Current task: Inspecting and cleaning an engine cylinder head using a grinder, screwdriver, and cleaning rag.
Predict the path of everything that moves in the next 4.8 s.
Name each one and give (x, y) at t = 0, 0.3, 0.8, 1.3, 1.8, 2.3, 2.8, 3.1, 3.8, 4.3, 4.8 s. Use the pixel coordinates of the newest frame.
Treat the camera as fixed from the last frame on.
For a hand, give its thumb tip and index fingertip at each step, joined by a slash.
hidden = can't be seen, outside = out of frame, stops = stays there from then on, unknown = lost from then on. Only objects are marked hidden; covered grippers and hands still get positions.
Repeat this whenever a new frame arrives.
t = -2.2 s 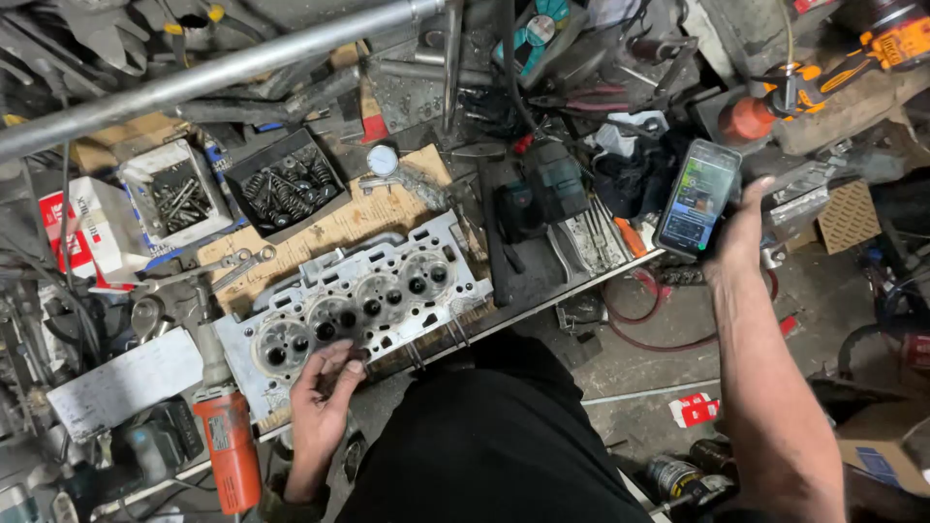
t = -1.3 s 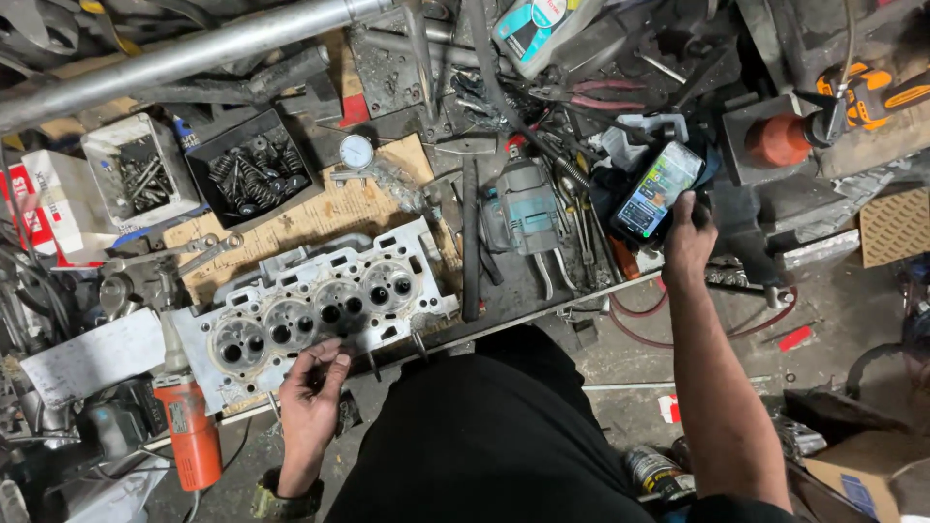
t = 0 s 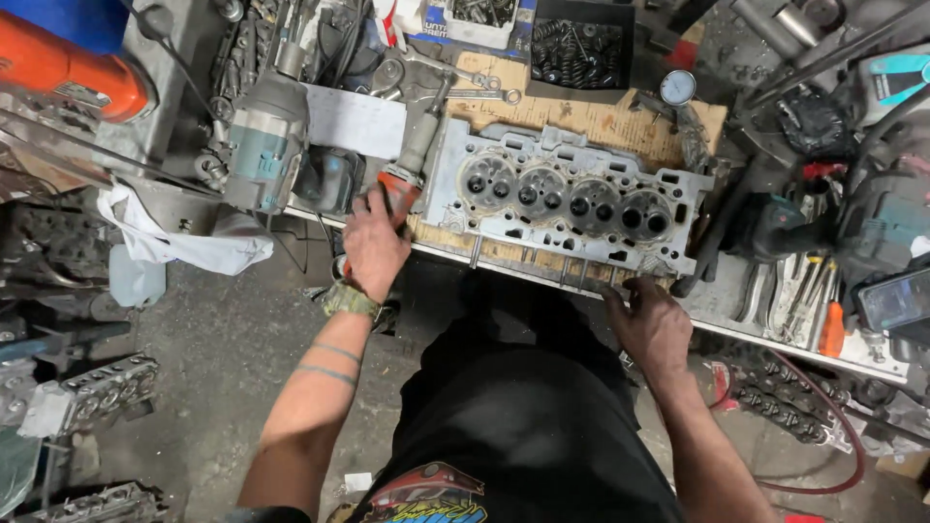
orange straight die grinder: (398, 189) (386, 219) (464, 356) (492, 371) (475, 360) (472, 362) (477, 356) (452, 362) (419, 349) (413, 348) (412, 326)
left hand: (405, 233)/(374, 191) (406, 256)/(373, 227) (436, 381)/(430, 383) (482, 332)/(482, 317) (465, 303)/(469, 295) (469, 300)/(465, 295) (462, 301)/(470, 294) (436, 336)/(454, 303) (433, 301)/(436, 298) (427, 299)/(434, 298) (437, 293)/(434, 294)
right hand: (604, 290)/(628, 290) (543, 296)/(558, 278) (449, 393)/(460, 329) (458, 390)/(480, 366) (463, 384)/(482, 353) (457, 380)/(473, 351) (474, 365)/(488, 337) (450, 367)/(474, 344) (393, 354)/(433, 341) (386, 355)/(430, 341) (386, 330)/(429, 319)

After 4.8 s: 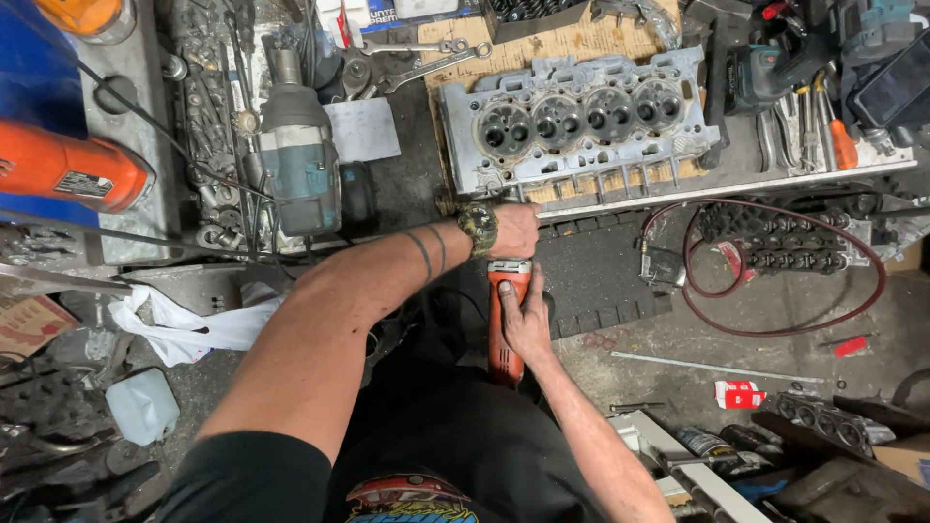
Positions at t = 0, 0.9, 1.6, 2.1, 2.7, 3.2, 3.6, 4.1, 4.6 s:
orange straight die grinder: (509, 280) (535, 304) (512, 273) (538, 305) (547, 300) (608, 290) (621, 280) (584, 284) (553, 279)
left hand: (513, 242)/(510, 245) (519, 273)/(532, 266) (522, 244)/(519, 234) (532, 275)/(536, 267) (533, 268)/(542, 264) (582, 264)/(596, 256) (600, 253)/(613, 250) (590, 253)/(579, 253) (545, 250)/(556, 247)
right hand: (504, 283)/(530, 260) (529, 313)/(551, 282) (506, 275)/(536, 255) (532, 309)/(555, 279) (547, 319)/(570, 276) (613, 295)/(625, 261) (633, 286)/(642, 250) (588, 289)/(609, 268) (546, 276)/(573, 261)

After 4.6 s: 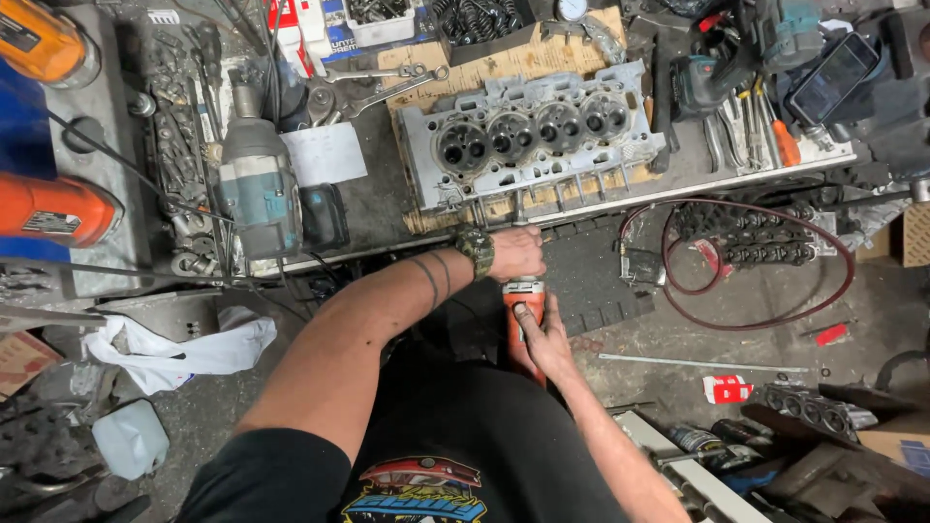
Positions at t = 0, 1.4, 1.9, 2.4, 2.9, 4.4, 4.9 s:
orange straight die grinder: (523, 299) (512, 280) (531, 296) (542, 304) (539, 299) (549, 293) (568, 294)
left hand: (517, 270)/(526, 267) (525, 246)/(521, 245) (517, 269)/(537, 262) (533, 275)/(542, 271) (531, 272)/(539, 267) (541, 261)/(546, 256) (557, 265)/(558, 263)
right hand: (511, 299)/(540, 282) (499, 279)/(535, 262) (519, 301)/(551, 279) (533, 314)/(559, 284) (527, 310)/(556, 279) (541, 304)/(569, 268) (574, 319)/(591, 274)

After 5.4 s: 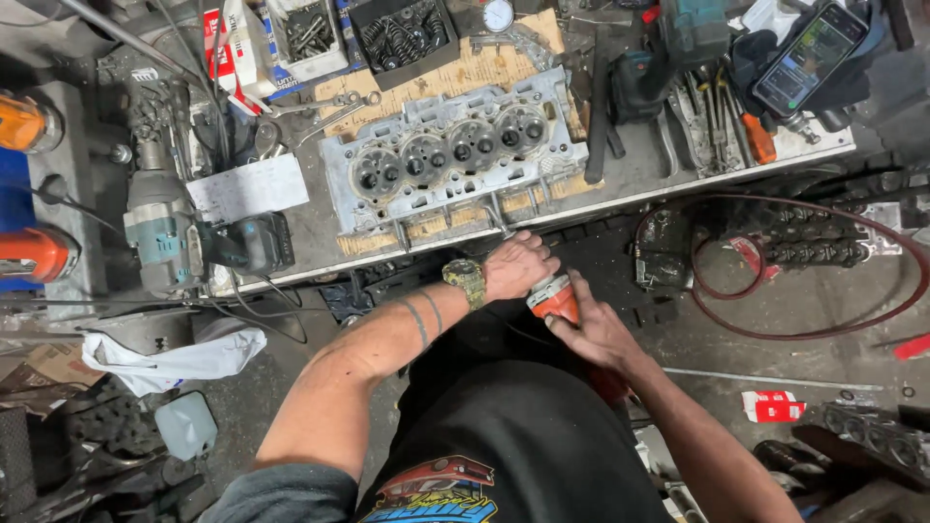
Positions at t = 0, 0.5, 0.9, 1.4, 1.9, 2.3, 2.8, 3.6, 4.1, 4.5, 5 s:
orange straight die grinder: (555, 302) (536, 302) (512, 296) (507, 291) (499, 292) (521, 320) (528, 320) (553, 321) (590, 290) (556, 290) (524, 270)
left hand: (542, 271)/(546, 268) (534, 267)/(533, 265) (534, 265)/(520, 261) (530, 265)/(533, 259) (511, 268)/(508, 257) (518, 293)/(526, 287) (517, 294)/(532, 287) (539, 296)/(552, 289) (565, 264)/(576, 258) (549, 256)/(548, 253) (542, 237)/(533, 233)
right hand: (550, 327)/(567, 275) (528, 318)/(554, 278) (497, 313)/(536, 280) (484, 305)/(523, 275) (476, 306)/(519, 280) (492, 338)/(532, 300) (504, 343)/(540, 301) (539, 348)/(571, 306) (589, 309)/(607, 263) (549, 304)/(573, 269) (511, 281)/(546, 255)

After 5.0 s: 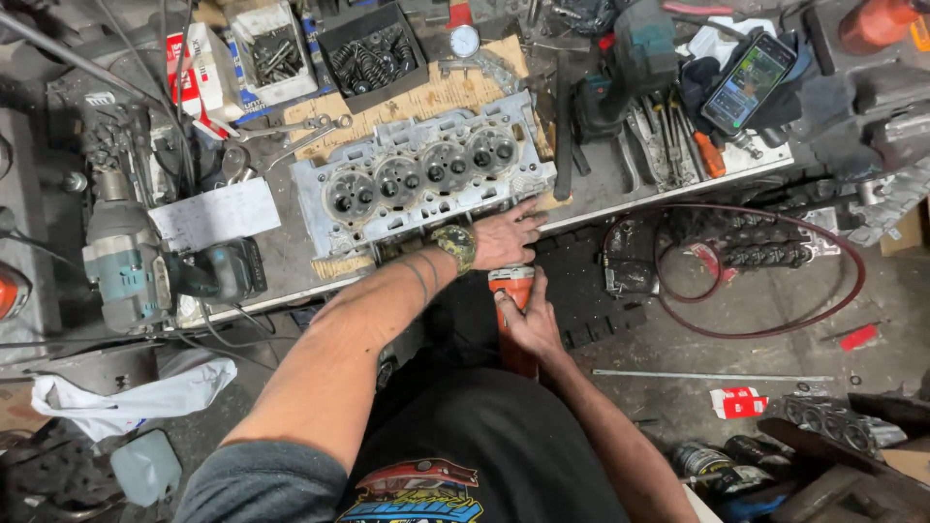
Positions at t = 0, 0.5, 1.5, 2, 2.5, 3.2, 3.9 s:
orange straight die grinder: (511, 286) (498, 292) (541, 314) (548, 315) (530, 345) (281, 314) (271, 208)
left hand: (527, 253)/(519, 250) (509, 263)/(508, 258) (537, 284)/(539, 280) (541, 283)/(539, 282) (509, 322)/(512, 320) (310, 295)/(263, 301) (289, 175)/(284, 182)
right hand: (500, 298)/(533, 270) (478, 303)/(521, 279) (528, 335)/(558, 294) (539, 338)/(563, 285) (526, 380)/(535, 313) (417, 331)/(389, 304) (519, 102)/(545, 139)

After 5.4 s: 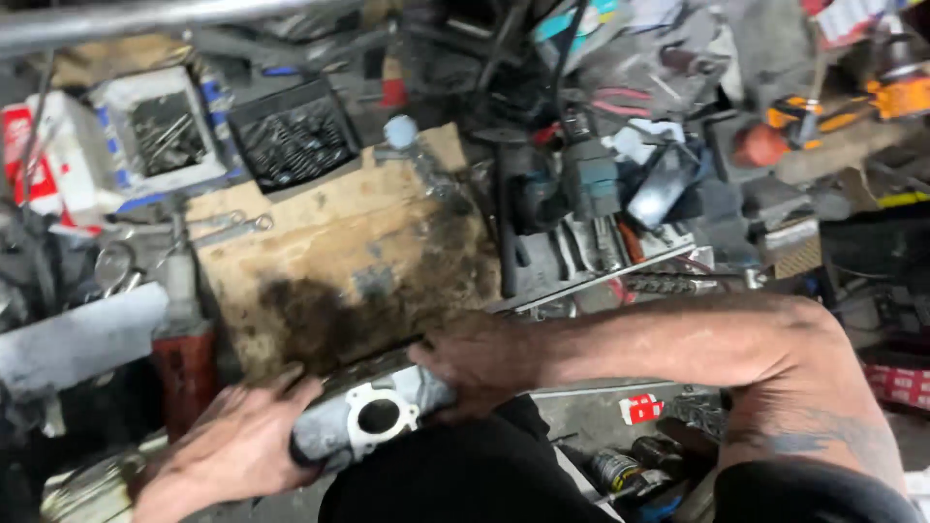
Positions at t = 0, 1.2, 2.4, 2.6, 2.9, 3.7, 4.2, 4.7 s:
black smartphone: (663, 185) (675, 186) (676, 198) (678, 199) (676, 187) (685, 196) stops
aluminium engine cylinder head: (372, 407) (356, 279) stops
left hand: (308, 461)/(309, 408) (358, 364)/(322, 336) (373, 306)/(337, 289) (376, 309)/(341, 292) (374, 311)/(338, 293) (374, 309)/(334, 300) (372, 309)/(332, 300) (379, 316)/(346, 294)
right hand: (444, 412)/(428, 360) (645, 221)/(689, 198) (650, 237)/(704, 216) (643, 232)/(691, 214) (652, 201)/(701, 183) (631, 258)/(645, 249) (629, 241)/(649, 238) (600, 264)/(626, 251)

